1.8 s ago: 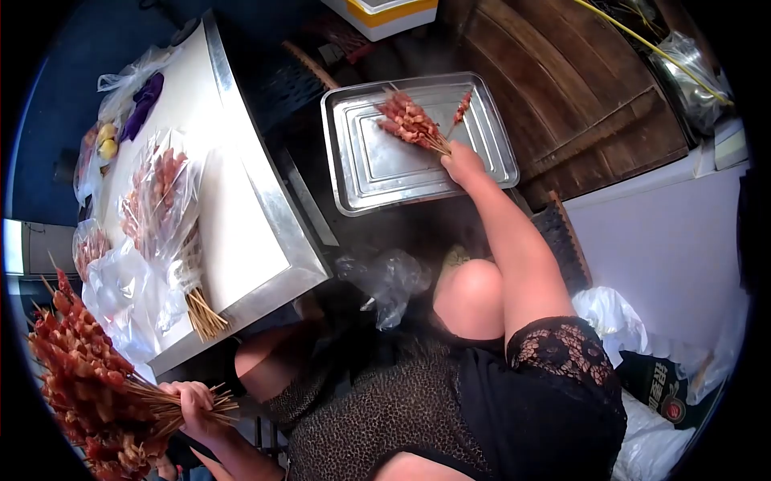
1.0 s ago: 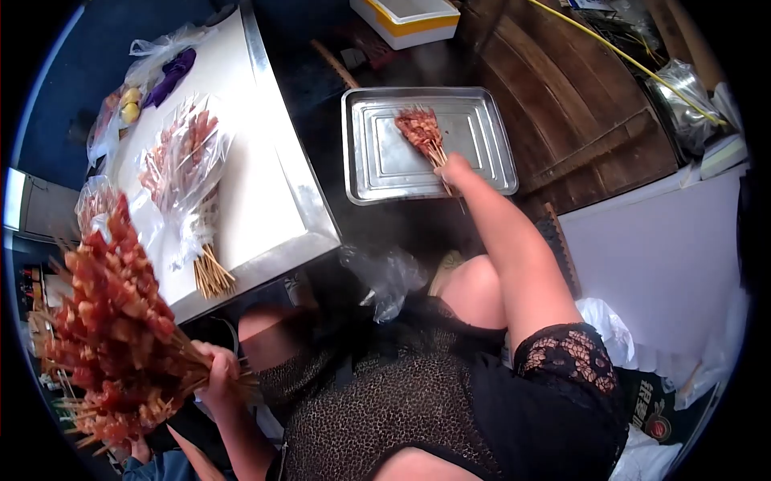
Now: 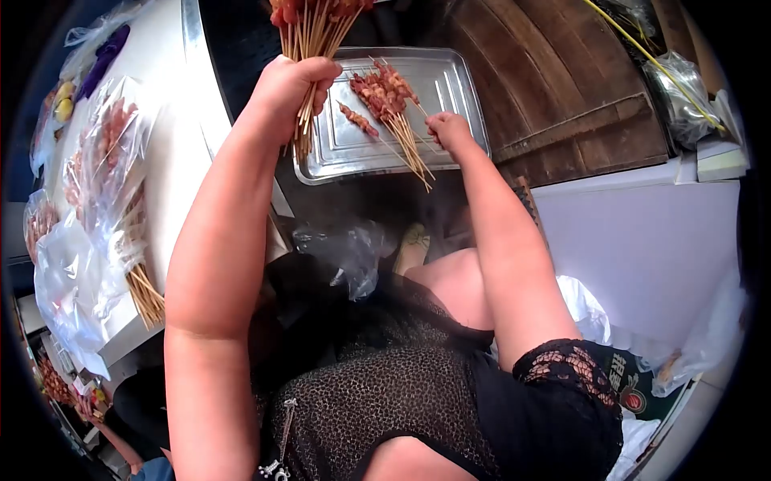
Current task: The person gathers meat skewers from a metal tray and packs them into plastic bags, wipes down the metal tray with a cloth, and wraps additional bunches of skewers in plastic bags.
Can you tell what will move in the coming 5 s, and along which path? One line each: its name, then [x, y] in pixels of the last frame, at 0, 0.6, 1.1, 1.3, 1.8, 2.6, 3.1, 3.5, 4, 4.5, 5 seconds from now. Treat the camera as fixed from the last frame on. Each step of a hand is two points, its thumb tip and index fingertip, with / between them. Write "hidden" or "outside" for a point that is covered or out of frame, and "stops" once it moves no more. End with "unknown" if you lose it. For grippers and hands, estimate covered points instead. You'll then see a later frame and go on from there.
large bunch of meat skewers: [313, 30] [311, 39] [302, 46] [302, 48] [298, 49] [300, 51] [298, 52] [297, 53] [299, 53] stops
small bunch of meat skewers: [389, 106] [388, 105] [390, 103] [389, 104] [395, 106] [387, 102] [386, 102] [387, 100] [397, 94] [408, 90] [410, 99]
left hand: [337, 65]/[328, 78] [337, 54]/[329, 68] [334, 48]/[326, 63] [333, 43]/[320, 58] [328, 37]/[312, 55] [329, 38]/[314, 57] [327, 37]/[316, 53] [326, 37]/[316, 52] [326, 37]/[314, 51] [325, 37]/[313, 55] [324, 35]/[311, 48]
right hand: [425, 120]/[425, 126] [407, 128]/[411, 131] [406, 113]/[420, 120] [403, 129]/[420, 133] [425, 138]/[435, 138] [405, 127]/[412, 131] [399, 138]/[407, 137] [407, 128]/[411, 133] [413, 122]/[418, 129] [419, 120]/[424, 124] [420, 128]/[421, 132]

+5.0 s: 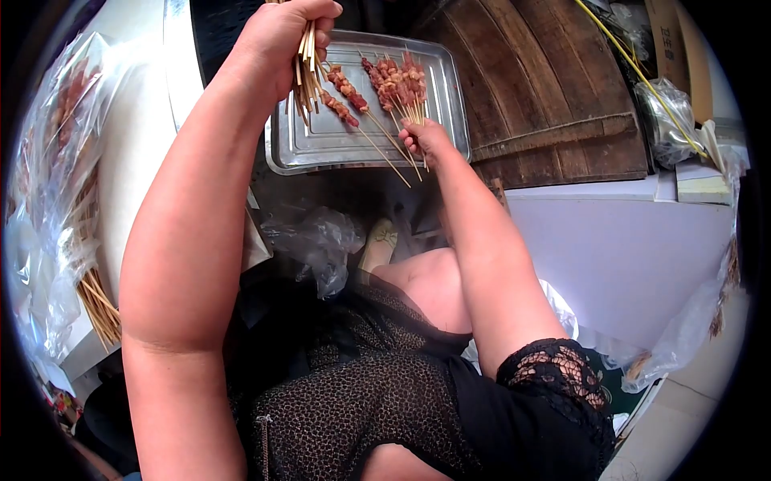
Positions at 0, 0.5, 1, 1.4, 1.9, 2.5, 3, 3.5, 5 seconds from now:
small bunch of meat skewers: [401, 90] [399, 92] [372, 92] [375, 93] [226, 146] hidden hidden hidden hidden
left hand: [338, 4]/[321, 16] [335, 2]/[319, 16] [335, 2]/[319, 12] [335, 2]/[320, 14] outside unknown
right hand: [404, 122]/[405, 126] [398, 121]/[408, 127] [376, 142]/[379, 126] [381, 142]/[381, 128] [395, 112]/[406, 109] unknown

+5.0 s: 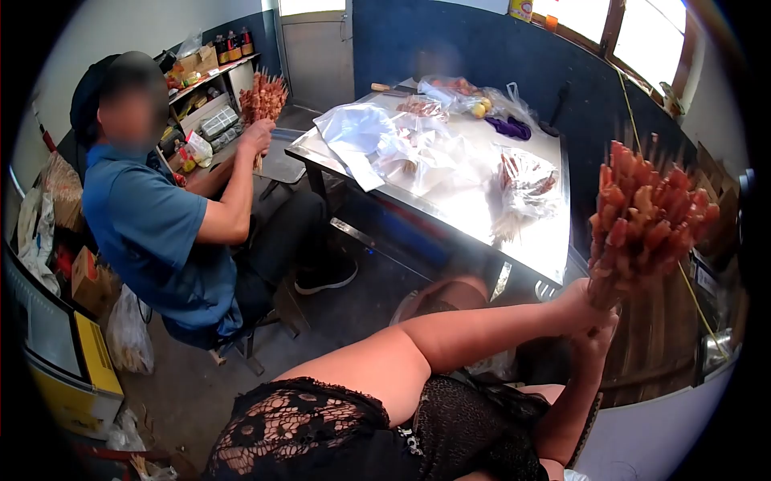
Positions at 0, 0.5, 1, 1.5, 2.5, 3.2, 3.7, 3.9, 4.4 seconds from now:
large bunch of meat skewers: [638, 228] [614, 226] [602, 261] [549, 300] [545, 284] [546, 321] [595, 270] [624, 273] [606, 287]
left hand: [611, 320]/[615, 302] [594, 314]/[598, 295] [566, 346]/[570, 339] [511, 374]/[513, 364] [521, 367]/[521, 360] [524, 384]/[540, 362] [579, 332]/[585, 322] [555, 330]/[561, 322] [544, 326]/[547, 328]
right hand: [580, 325]/[593, 293] [590, 313]/[593, 283] [586, 323]/[571, 310] [546, 346]/[538, 340] [531, 353]/[534, 330] [503, 377]/[507, 361] [563, 324]/[562, 321] [612, 326]/[614, 327] [623, 287]/[627, 283]

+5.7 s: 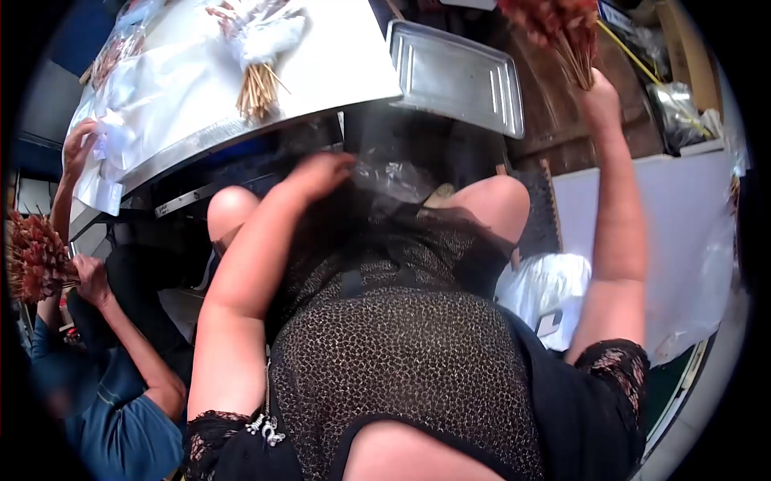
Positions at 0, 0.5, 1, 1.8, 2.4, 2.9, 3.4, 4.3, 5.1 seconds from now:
large bunch of meat skewers: [560, 26] [515, 74] [542, 87] [630, 160] [665, 181] [740, 191] [630, 239] [620, 229] [581, 184]
clear plastic bag: [392, 180] [392, 180] [413, 178] [371, 264] [382, 232] [439, 44] [510, 69] [659, 115] [578, 133]
left hand: [347, 176]/[354, 164] [364, 179]/[376, 160] [413, 175]/[410, 173] [460, 462]/[519, 439] [201, 225]/[206, 129] [273, 274]/[255, 272] [567, 77]/[541, 87] [645, 159]/[634, 138] [547, 191]/[544, 175]
right hand: [573, 80]/[574, 73] [484, 130]/[487, 126] [508, 139]/[510, 134] [476, 277]/[474, 259] [533, 256]/[532, 251] [662, 172]/[662, 168] [547, 288]/[552, 281] [562, 276]/[569, 269] [564, 252]/[575, 244]

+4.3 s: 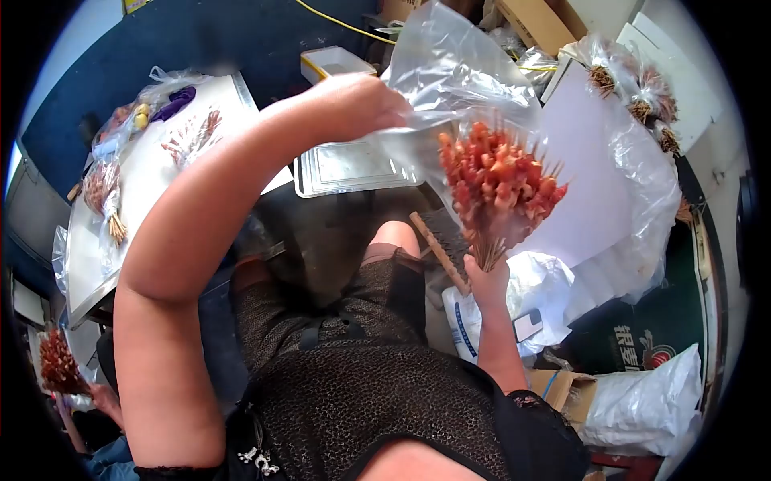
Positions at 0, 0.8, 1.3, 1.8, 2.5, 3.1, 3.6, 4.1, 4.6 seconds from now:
large bunch of meat skewers: [496, 190] [450, 180] [437, 139] [437, 105] [253, 153] [228, 94] [284, 209] [304, 73] [270, 97]
clear plastic bag: [452, 84] [411, 143] [434, 132] [385, 120] [280, 139] [249, 88] [313, 208] [308, 54] [291, 78]
left hand: [405, 116]/[404, 112] [369, 184]/[373, 178] [424, 233]/[391, 160] [269, 215]/[269, 189] [324, 238]/[324, 229] [263, 168]/[260, 159] [223, 66]/[225, 49] [312, 160]/[291, 138] [311, 206]/[302, 182]
right hand: [468, 256]/[474, 249] [465, 239]/[475, 229] [416, 220]/[409, 211] [409, 193]/[399, 179] [312, 242]/[302, 231] [412, 148]/[376, 158] [254, 36]/[285, 31] [274, 156]/[302, 121] [274, 195]/[279, 152]

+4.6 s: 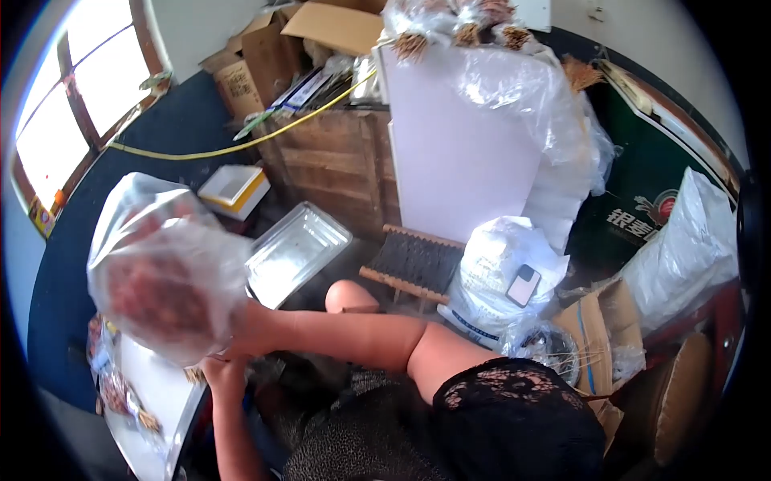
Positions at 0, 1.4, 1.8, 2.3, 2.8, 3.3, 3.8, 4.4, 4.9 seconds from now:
large bunch of meat skewers: [166, 289] [124, 376] [147, 379] [150, 385] [147, 384] [147, 381] [150, 390] [149, 358] [140, 378]
clear plastic bag: [169, 267] [112, 364] [138, 374] [141, 378] [139, 378] [141, 376] [142, 384] [143, 350] [136, 370]
left hand: [242, 343]/[229, 328] [156, 406]/[164, 392] [180, 398]/[179, 399] [178, 403]/[181, 407] [177, 402]/[183, 407] [177, 398]/[181, 406] [181, 411]/[187, 418] [170, 382]/[159, 379] [158, 395]/[141, 389]
right hand: [214, 351]/[197, 321] [186, 412]/[185, 405] [238, 285]/[237, 289] [299, 242]/[299, 240] [303, 221]/[306, 220] [317, 215]/[318, 212] [345, 200]/[342, 203] [553, 376]/[551, 371] [494, 352]/[510, 344]

